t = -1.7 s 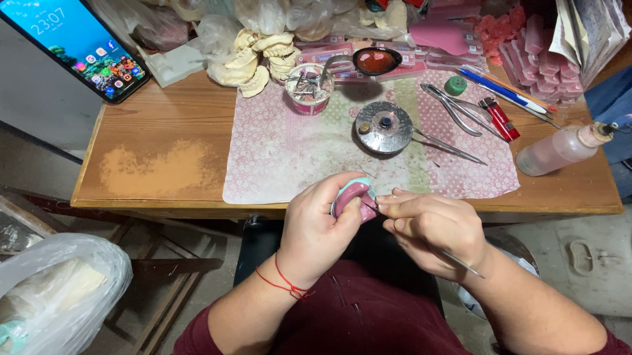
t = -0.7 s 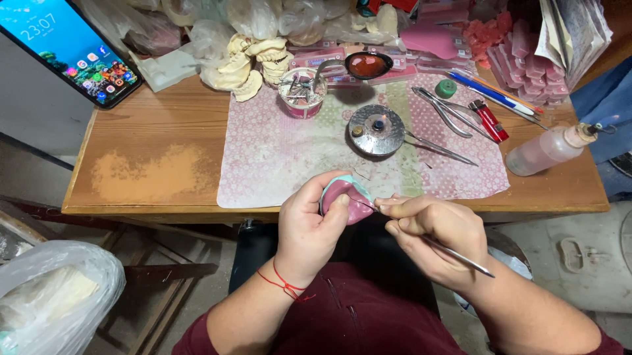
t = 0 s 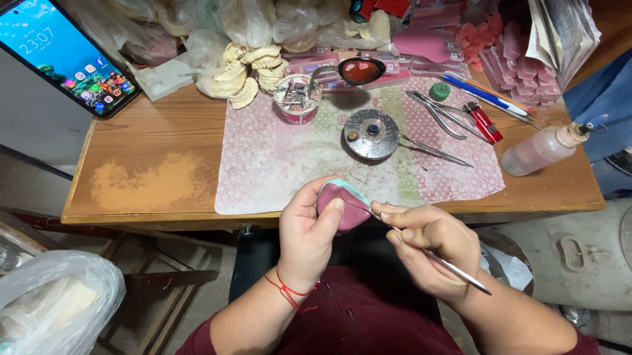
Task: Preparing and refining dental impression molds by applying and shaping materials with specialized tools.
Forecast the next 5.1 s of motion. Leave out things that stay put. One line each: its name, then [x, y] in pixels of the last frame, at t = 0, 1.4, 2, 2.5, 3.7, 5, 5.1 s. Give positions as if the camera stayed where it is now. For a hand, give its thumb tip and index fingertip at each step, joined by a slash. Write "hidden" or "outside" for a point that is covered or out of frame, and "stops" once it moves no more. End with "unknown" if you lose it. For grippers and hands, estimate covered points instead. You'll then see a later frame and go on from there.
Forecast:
teal dental mold with pink wax: [344, 203] [336, 208] [348, 185] [353, 187] [349, 206] [339, 210] [339, 210]
flat-handled steel scalpel: [431, 252] [479, 249] [545, 200] [449, 233] hidden [424, 258] [422, 255]
translucent plastic torch bottle with nozzle: [541, 150] [541, 150] [530, 164] [414, 204] [557, 144] stops
left hand: [339, 202]/[337, 180] [338, 211]/[327, 189] [352, 214]/[335, 163] [355, 218]/[338, 170] [346, 207]/[346, 186] [339, 214]/[345, 189] [336, 215]/[346, 191]
right hand: [392, 238]/[411, 246] [462, 226]/[453, 197] [508, 166]/[550, 187] [397, 225]/[443, 234] [614, 183]/[603, 159] [369, 240]/[382, 238] [369, 239]/[383, 239]

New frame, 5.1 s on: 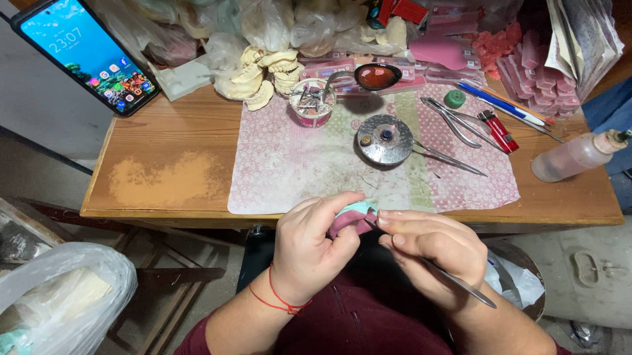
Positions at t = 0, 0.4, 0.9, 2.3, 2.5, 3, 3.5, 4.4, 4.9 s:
teal dental mold with pink wax: [353, 217] [351, 216] [349, 211] [352, 208] [354, 206] [350, 212] [363, 221] [336, 188] [338, 175]
flat-handled steel scalpel: [436, 266] [441, 265] [446, 272] [423, 254] [427, 258] [624, 266] [619, 302] [498, 176] [488, 151]
thin metal wax carving tool: [468, 125] [468, 125] [468, 125] [468, 125] [468, 125] [468, 125] [468, 125] [468, 125] [486, 127]
left hand: [348, 222]/[360, 198] [346, 222]/[354, 196] [347, 210]/[349, 191] [355, 212]/[347, 195] [356, 210]/[350, 194] [349, 213]/[343, 191] [368, 219]/[374, 192] [334, 195]/[334, 178] [336, 175]/[331, 165]
right hand: [382, 247]/[396, 248] [391, 246]/[409, 254] [398, 248]/[416, 257] [370, 211]/[396, 232] [373, 212]/[395, 235] [551, 221]/[599, 226] [609, 280]/[610, 235] [455, 181]/[442, 182] [478, 132]/[477, 130]

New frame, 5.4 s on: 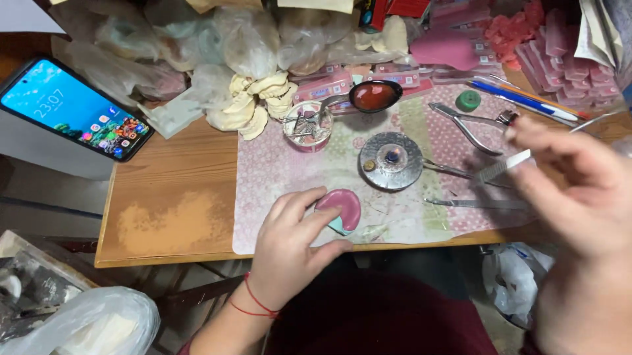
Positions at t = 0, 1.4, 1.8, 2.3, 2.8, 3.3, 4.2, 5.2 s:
thin metal wax carving tool: [538, 150] [473, 178] [473, 178] [474, 178] [473, 178] [474, 178] [448, 216] [427, 244]
right hand: [516, 171]/[525, 141] [458, 169]/[448, 164] [465, 169]/[449, 165] [465, 168]/[450, 165] [463, 168]/[448, 164] [463, 167]/[448, 165] [418, 211]/[404, 198] [403, 234]/[389, 233]

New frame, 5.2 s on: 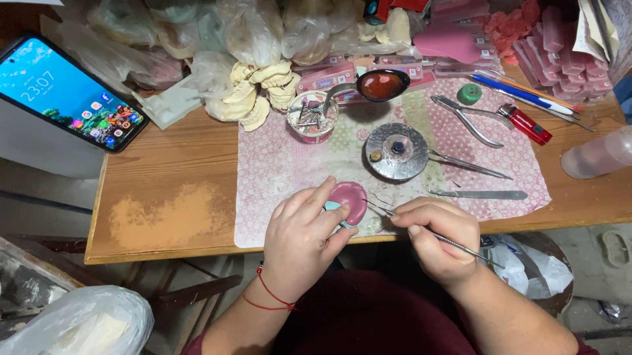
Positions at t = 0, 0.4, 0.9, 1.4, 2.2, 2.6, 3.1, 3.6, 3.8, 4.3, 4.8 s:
thin metal wax carving tool: [434, 234] [435, 241] [433, 254] [471, 179] [468, 180] [451, 207] [432, 252] [435, 239] [436, 233] [428, 227] [432, 222]
left hand: [356, 226]/[346, 213] [356, 226]/[347, 212] [355, 225]/[348, 207] [369, 231]/[341, 213] [351, 229]/[347, 207] stops
right hand: [410, 225]/[395, 224] [412, 234]/[397, 233] [408, 245]/[391, 244] [453, 167]/[436, 159] [453, 171]/[438, 161] [432, 200]/[416, 183] [409, 241]/[389, 239] [410, 229]/[393, 229] [411, 223]/[392, 221] [404, 215]/[387, 211] [415, 218]/[393, 212]

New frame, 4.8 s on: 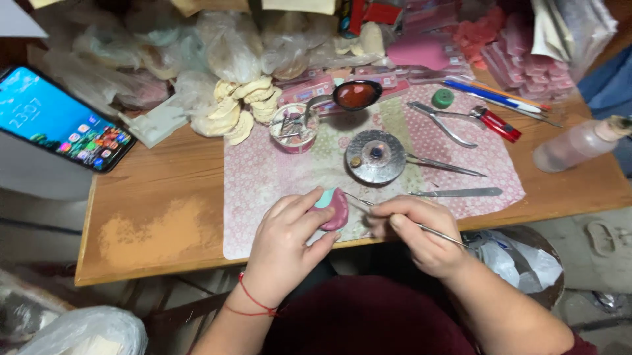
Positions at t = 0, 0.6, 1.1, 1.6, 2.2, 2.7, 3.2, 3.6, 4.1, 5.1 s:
teal dental mold with pink wax: [331, 209] [327, 211] [154, 285] outside outside outside stops
thin metal wax carving tool: [408, 220] [467, 125] [459, 140] stops
teal horseshoe-shaped dental impression: hidden hidden outside outside outside outside outside outside outside [291, 292]
left hand: [334, 230]/[331, 213] [339, 232]/[329, 218] [154, 328]/[127, 299] outside outside outside outside outside outside [280, 340]/[255, 284]
right hand: [394, 218]/[374, 214] [463, 131]/[464, 120] [311, 275]/[317, 202] outside/[160, 353] outside outside outside outside outside [320, 268]/[311, 245]

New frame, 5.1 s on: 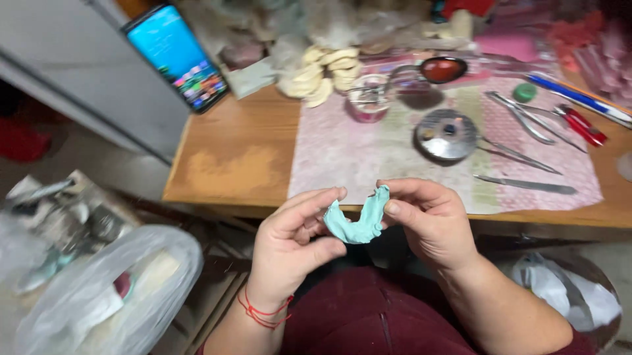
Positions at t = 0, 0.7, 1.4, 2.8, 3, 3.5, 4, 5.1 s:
teal horseshoe-shaped dental impression: [357, 221] [406, 195] [412, 200] [413, 201] [432, 206] [465, 225] [439, 218] [415, 214]
left hand: [345, 250]/[334, 197] [419, 223]/[394, 163] [446, 225]/[400, 159] [429, 219]/[420, 160] [451, 229]/[442, 164] [484, 243]/[484, 186] [445, 234]/[464, 185] [426, 245]/[436, 180]
right hand: [386, 207]/[381, 186] [440, 190]/[438, 173] [441, 185]/[446, 173] [544, 247]/[540, 259] [609, 276]/[601, 264] [512, 231]/[515, 241] [489, 206]/[479, 239] [448, 222]/[449, 232]

